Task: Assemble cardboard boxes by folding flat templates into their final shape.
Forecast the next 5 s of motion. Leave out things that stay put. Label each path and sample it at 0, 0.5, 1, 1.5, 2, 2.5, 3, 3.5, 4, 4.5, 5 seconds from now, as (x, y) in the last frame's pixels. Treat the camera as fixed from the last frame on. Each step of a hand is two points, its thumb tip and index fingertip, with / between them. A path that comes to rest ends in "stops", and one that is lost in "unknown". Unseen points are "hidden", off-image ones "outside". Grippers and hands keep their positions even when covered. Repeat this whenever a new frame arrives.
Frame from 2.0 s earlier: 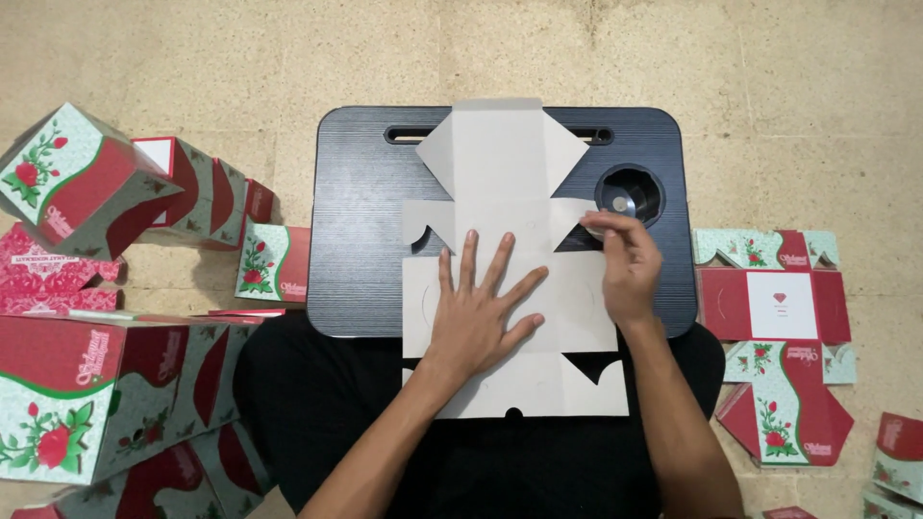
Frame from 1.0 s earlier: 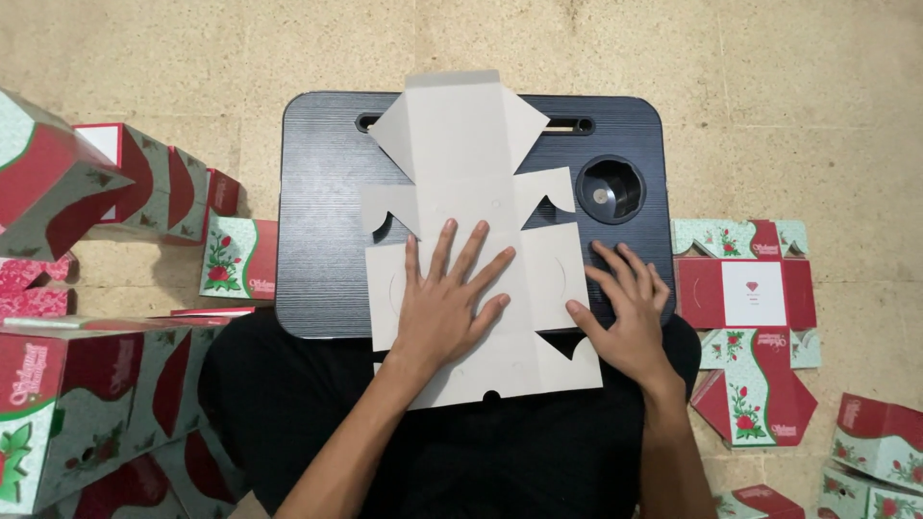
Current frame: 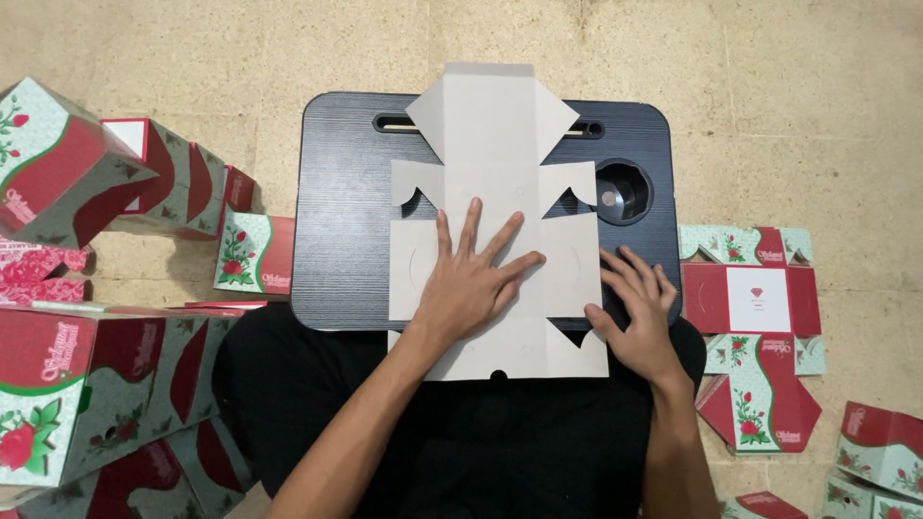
left hand: (520, 280)/(544, 255) (531, 272)/(547, 244) (503, 256)/(521, 219) (508, 247)/(518, 215) (511, 247)/(521, 215) (523, 250)/(519, 213) stops
right hand: (582, 304)/(588, 273) (567, 314)/(573, 272) (524, 322)/(528, 272) (543, 301)/(549, 281) (536, 262)/(579, 217) (538, 216)/(577, 174) (544, 306)/(572, 250) (542, 303)/(577, 239) (541, 303)/(582, 231) (545, 242)/(603, 161) (543, 251)/(589, 162)

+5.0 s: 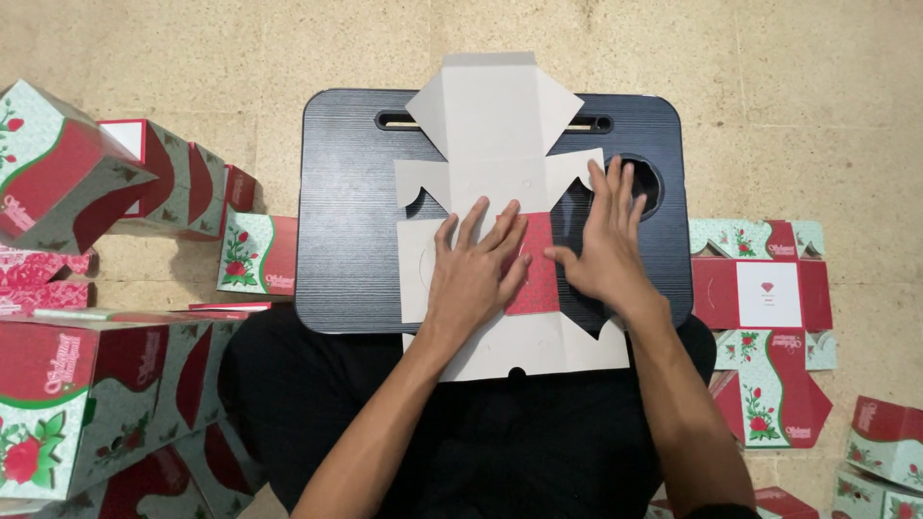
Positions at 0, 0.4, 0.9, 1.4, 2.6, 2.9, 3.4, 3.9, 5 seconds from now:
flat cardboard box template: (499, 216) (500, 219) (504, 222) (519, 230) (516, 237) (513, 232) (504, 214) (514, 206) (514, 201)
left hand: (528, 255)/(526, 217) (541, 269)/(535, 225) (512, 254)/(513, 214) (422, 273)/(422, 258) (481, 300)/(437, 242) (489, 299)/(434, 235) (485, 285)/(479, 236) (480, 265)/(488, 238) (492, 313)/(483, 221)
right hand: (544, 255)/(591, 164) (550, 310)/(568, 247) (499, 315)/(492, 279) (520, 317)/(537, 258) (513, 310)/(534, 253) (536, 286)/(532, 249) (518, 291)/(533, 237) (512, 300)/(509, 257) (515, 301)/(510, 258)

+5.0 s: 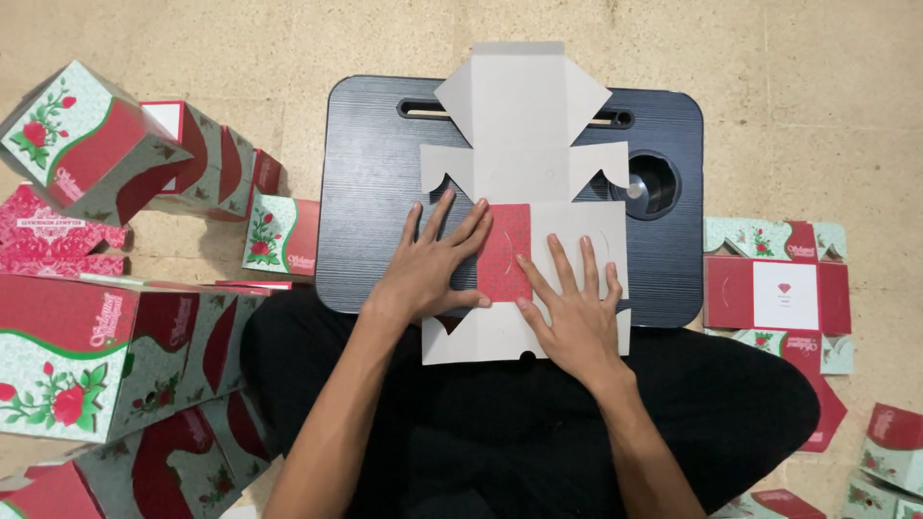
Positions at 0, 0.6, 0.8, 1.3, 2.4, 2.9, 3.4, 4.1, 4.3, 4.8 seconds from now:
left hand: (495, 312)/(491, 221) (484, 243)/(490, 209) (491, 270)/(490, 210) (497, 288)/(489, 209) (553, 345)/(554, 305) (493, 300)/(460, 268) (495, 288)/(496, 244) (488, 282)/(501, 244) stops
right hand: (518, 302)/(516, 259) (517, 299)/(515, 256) (516, 297)/(514, 254) (516, 297)/(515, 255) (550, 355)/(528, 306) (559, 289)/(549, 257) (552, 292)/(548, 253) (519, 311)/(528, 220) (492, 309)/(498, 212) (477, 308)/(498, 223)

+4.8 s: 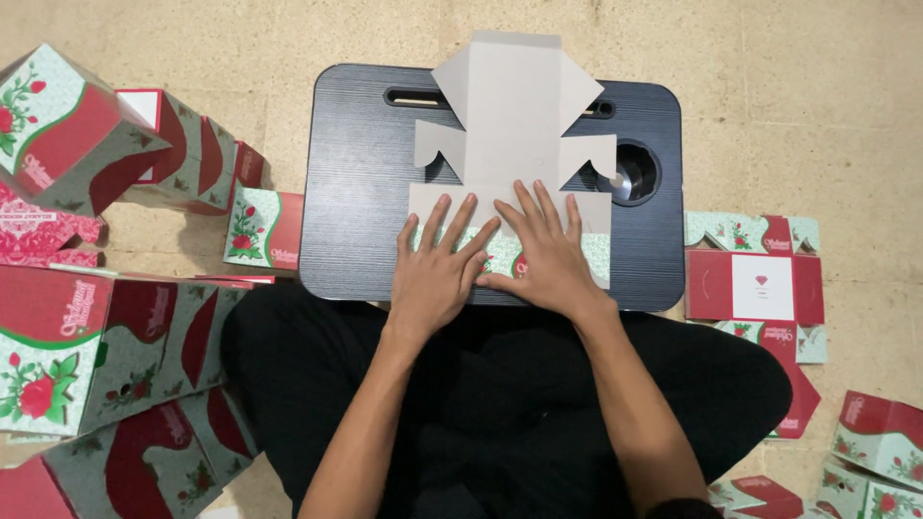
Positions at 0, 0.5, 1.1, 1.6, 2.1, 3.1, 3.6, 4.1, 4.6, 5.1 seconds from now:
flat cardboard box template: (512, 183) (511, 181) (510, 181) (507, 181) (508, 182) (511, 183) (514, 183) (515, 184) (516, 181) (524, 214)
left hand: (487, 256)/(499, 222) (488, 254)/(499, 223) (488, 253)/(499, 220) (487, 255)/(498, 221) (480, 258)/(496, 223) (490, 281)/(491, 227) (478, 281)/(494, 226) (489, 280)/(491, 216) (485, 275)/(500, 215) (523, 330)/(518, 336)
right hand: (475, 285)/(495, 202) (523, 286)/(550, 204) (519, 284)/(538, 212) (516, 269)/(536, 212) (522, 273)/(536, 214) (532, 285)/(574, 190) (553, 288)/(591, 205) (558, 287)/(587, 227) (603, 256)/(628, 223) (645, 399)/(563, 344)

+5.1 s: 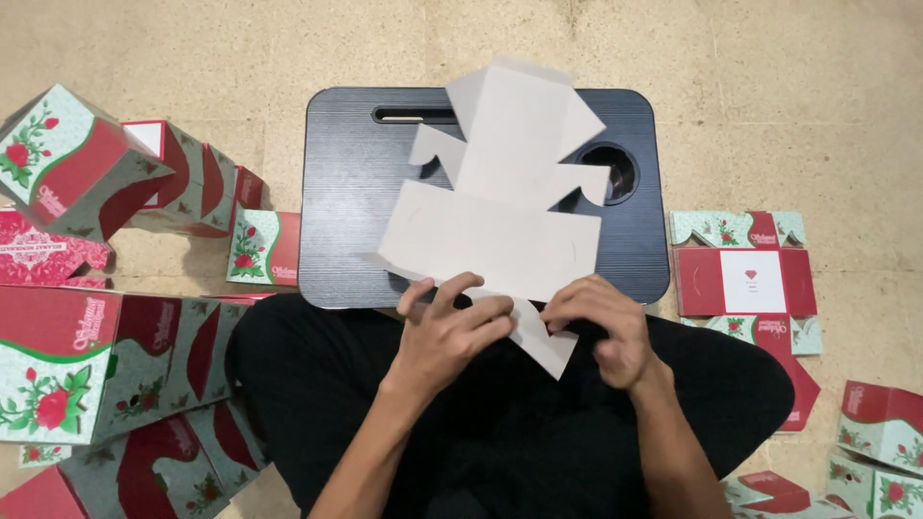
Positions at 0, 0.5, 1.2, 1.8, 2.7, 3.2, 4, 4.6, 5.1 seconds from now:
flat cardboard box template: (500, 205) (526, 220) (545, 225) (549, 221) (539, 214) stops
left hand: (507, 314)/(503, 321) (426, 311)/(434, 319) (427, 262)/(406, 237) (405, 260)/(426, 234) (428, 260)/(423, 235) (422, 261)/(421, 242) (415, 264)/(416, 229) (409, 269)/(414, 228) (425, 254)/(408, 221)
right hand: (618, 364)/(545, 325) (471, 299)/(476, 249) (462, 264)/(493, 217) (480, 249)/(497, 212) (432, 266)/(436, 189) (442, 269)/(434, 198) (456, 245)/(436, 197) (452, 246)/(434, 198) (445, 250)/(465, 181)

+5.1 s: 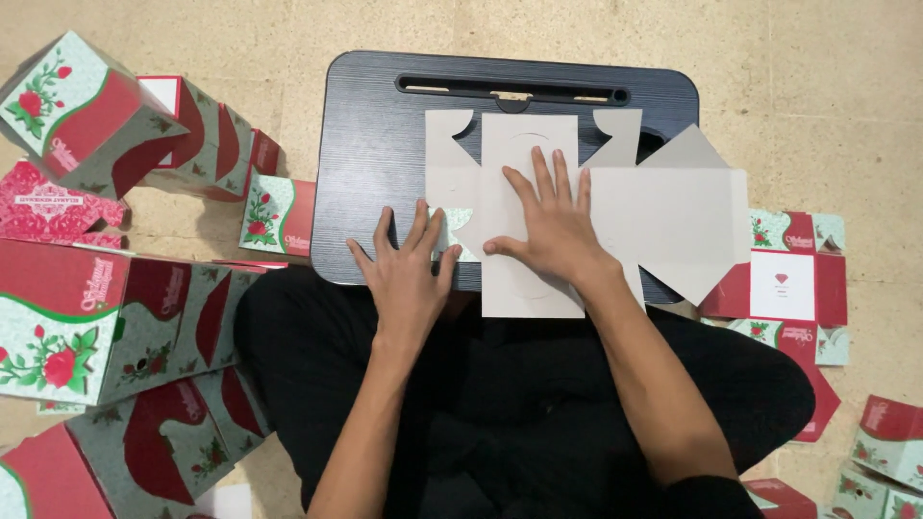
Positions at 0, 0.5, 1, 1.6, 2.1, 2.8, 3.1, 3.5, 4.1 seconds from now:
left hand: (458, 248)/(442, 211) (461, 244)/(473, 211) (458, 280)/(459, 261) (491, 141)/(485, 97) (485, 224)/(467, 193) (489, 234)/(459, 193) (487, 235)/(456, 190) stops

